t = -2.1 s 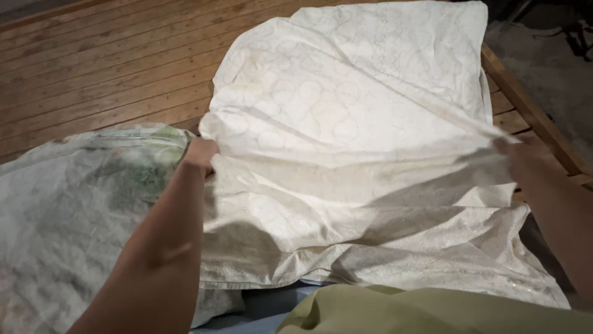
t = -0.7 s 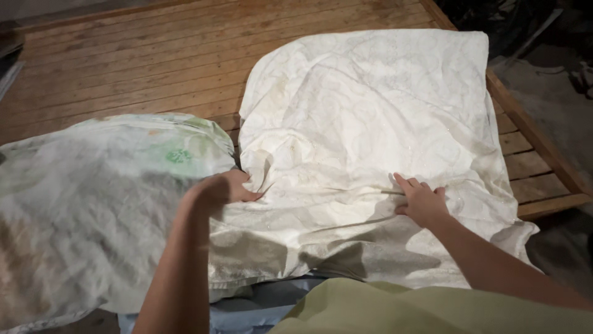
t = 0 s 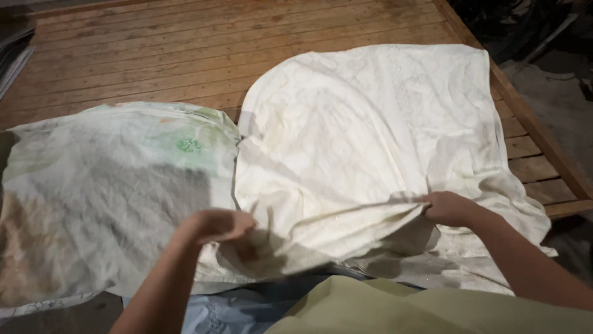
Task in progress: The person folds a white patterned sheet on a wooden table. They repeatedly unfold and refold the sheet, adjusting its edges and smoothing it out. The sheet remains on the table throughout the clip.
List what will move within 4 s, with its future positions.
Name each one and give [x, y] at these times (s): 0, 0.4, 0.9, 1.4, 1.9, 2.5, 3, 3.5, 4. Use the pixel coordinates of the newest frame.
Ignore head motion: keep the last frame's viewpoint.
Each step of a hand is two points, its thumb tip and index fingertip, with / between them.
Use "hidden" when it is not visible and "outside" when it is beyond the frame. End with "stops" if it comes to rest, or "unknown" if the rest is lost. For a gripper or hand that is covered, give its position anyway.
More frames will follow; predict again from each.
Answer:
white patterned sheet: [371, 169] [370, 170] [374, 166] [370, 164] [373, 171] [388, 166] [379, 173] [374, 164] [374, 174]
left hand: [252, 234]/[248, 237] [262, 132]/[257, 128] [268, 144]/[256, 146] [273, 128]/[265, 120] [288, 153]/[309, 133] [319, 162]/[318, 159] [252, 84]/[250, 87] [285, 168]/[272, 150] [278, 263]/[241, 233]
right hand: [426, 214]/[413, 203] [420, 223]/[410, 219] [413, 219]/[404, 204] [411, 220]/[405, 205] [401, 213]/[399, 215] [323, 152]/[328, 139] [349, 164]/[344, 157] [477, 200]/[476, 193] [499, 253]/[544, 266]

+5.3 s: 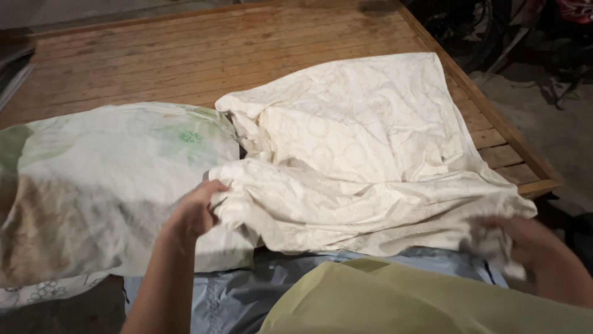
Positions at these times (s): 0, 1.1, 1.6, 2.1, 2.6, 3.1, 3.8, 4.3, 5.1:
white patterned sheet: [361, 162] [359, 170] [353, 158] [330, 41] [341, 84] [334, 143] [334, 164] [339, 155] [339, 147]
left hand: [226, 184]/[231, 180] [219, 196]/[237, 201] [292, 206]/[303, 211] [257, 67]/[261, 70] [229, 98]/[231, 98] [230, 153]/[246, 164] [222, 158]/[202, 161] [252, 149]/[246, 157] [242, 147]/[251, 151]
right hand: [484, 213]/[486, 224] [533, 180]/[520, 171] [437, 170]/[423, 173] [402, 54]/[401, 63] [444, 82]/[438, 69] [482, 150]/[483, 162] [465, 158]/[474, 157] [411, 133]/[424, 143] [406, 147]/[423, 149]

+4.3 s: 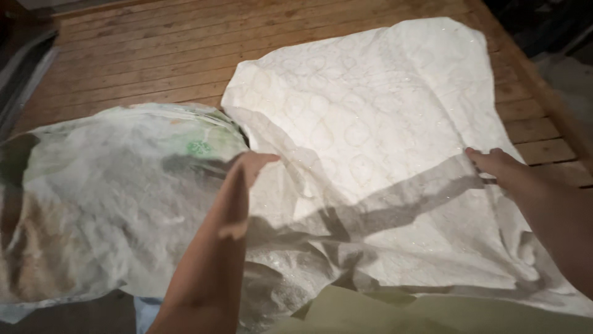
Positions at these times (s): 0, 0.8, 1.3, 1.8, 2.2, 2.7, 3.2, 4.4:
white patterned sheet: [375, 172] [376, 164] [368, 164] [372, 166] [383, 167] [397, 79] [408, 89] [390, 146]
left hand: [277, 160]/[270, 165] [266, 166]/[275, 170] [268, 164]/[279, 167] [284, 145]/[296, 159] [271, 107]/[251, 109] outside/[263, 16] [267, 99]/[273, 92] [289, 161]/[291, 163]
right hand: [467, 149]/[481, 160] [457, 161]/[477, 163] [450, 155]/[454, 164] [427, 153]/[430, 150] [482, 115]/[505, 121] [524, 16]/[535, 10] [573, 97]/[567, 92] [499, 167]/[503, 171]

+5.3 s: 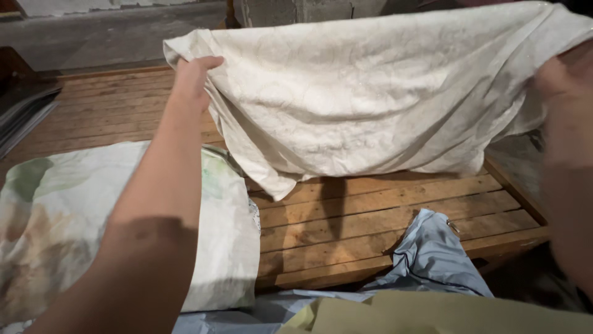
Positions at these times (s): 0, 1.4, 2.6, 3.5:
white patterned sheet: [366, 93] [376, 80] [360, 143] [351, 193]
left hand: [220, 61]/[215, 49] outside [192, 65]/[174, 71] [200, 120]/[205, 129]
right hand: [586, 23]/[530, 18] [543, 0]/outside [509, 103]/[536, 108] [508, 169]/[512, 159]

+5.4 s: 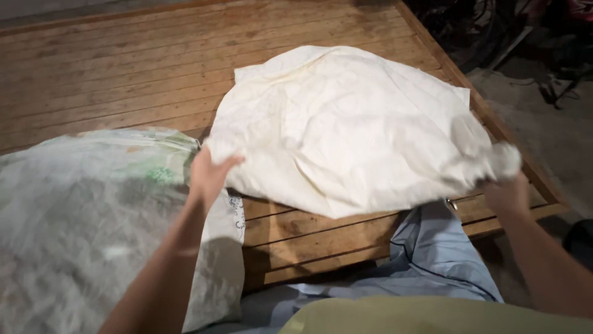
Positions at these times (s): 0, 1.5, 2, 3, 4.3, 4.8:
white patterned sheet: [347, 132] [365, 204] [369, 202] [382, 188] [376, 193] [375, 192]
left hand: [239, 158]/[228, 145] [245, 281]/[256, 269] [259, 241]/[257, 218] [274, 228]/[257, 214] [225, 134]/[230, 137] [243, 198]/[262, 208]
right hand: [485, 178]/[498, 161] [286, 298]/[268, 259] outside/[311, 315] [319, 225]/[316, 223] [296, 239]/[300, 238] [344, 245]/[337, 239]

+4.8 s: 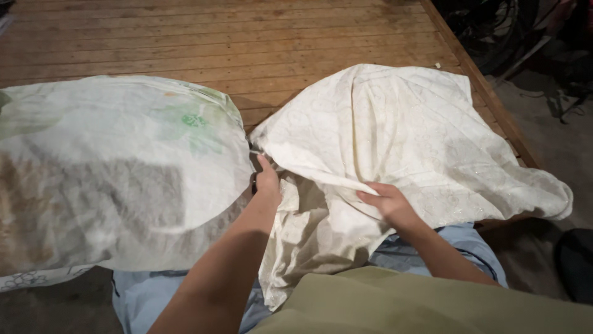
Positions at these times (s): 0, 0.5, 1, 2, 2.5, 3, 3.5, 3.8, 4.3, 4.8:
white patterned sheet: [389, 158] [393, 164] [403, 164] [394, 167] [395, 168] [392, 164] [385, 166] [386, 159] stops
left hand: [263, 157]/[277, 171] [272, 156]/[271, 154] [320, 148]/[322, 146] [265, 120]/[275, 117] [273, 138]/[267, 130] [243, 117]/[256, 130] [260, 85]/[272, 96] [278, 96]/[279, 92] [284, 138]/[268, 121] [283, 210]/[281, 216]
right hand: [360, 194]/[352, 191] [381, 207]/[373, 210] [334, 142]/[345, 130] [296, 139]/[301, 137] [382, 145]/[371, 137] [416, 147]/[404, 142] [289, 130]/[282, 114] [289, 147]/[274, 131] [368, 197]/[363, 182] [368, 245]/[356, 215]

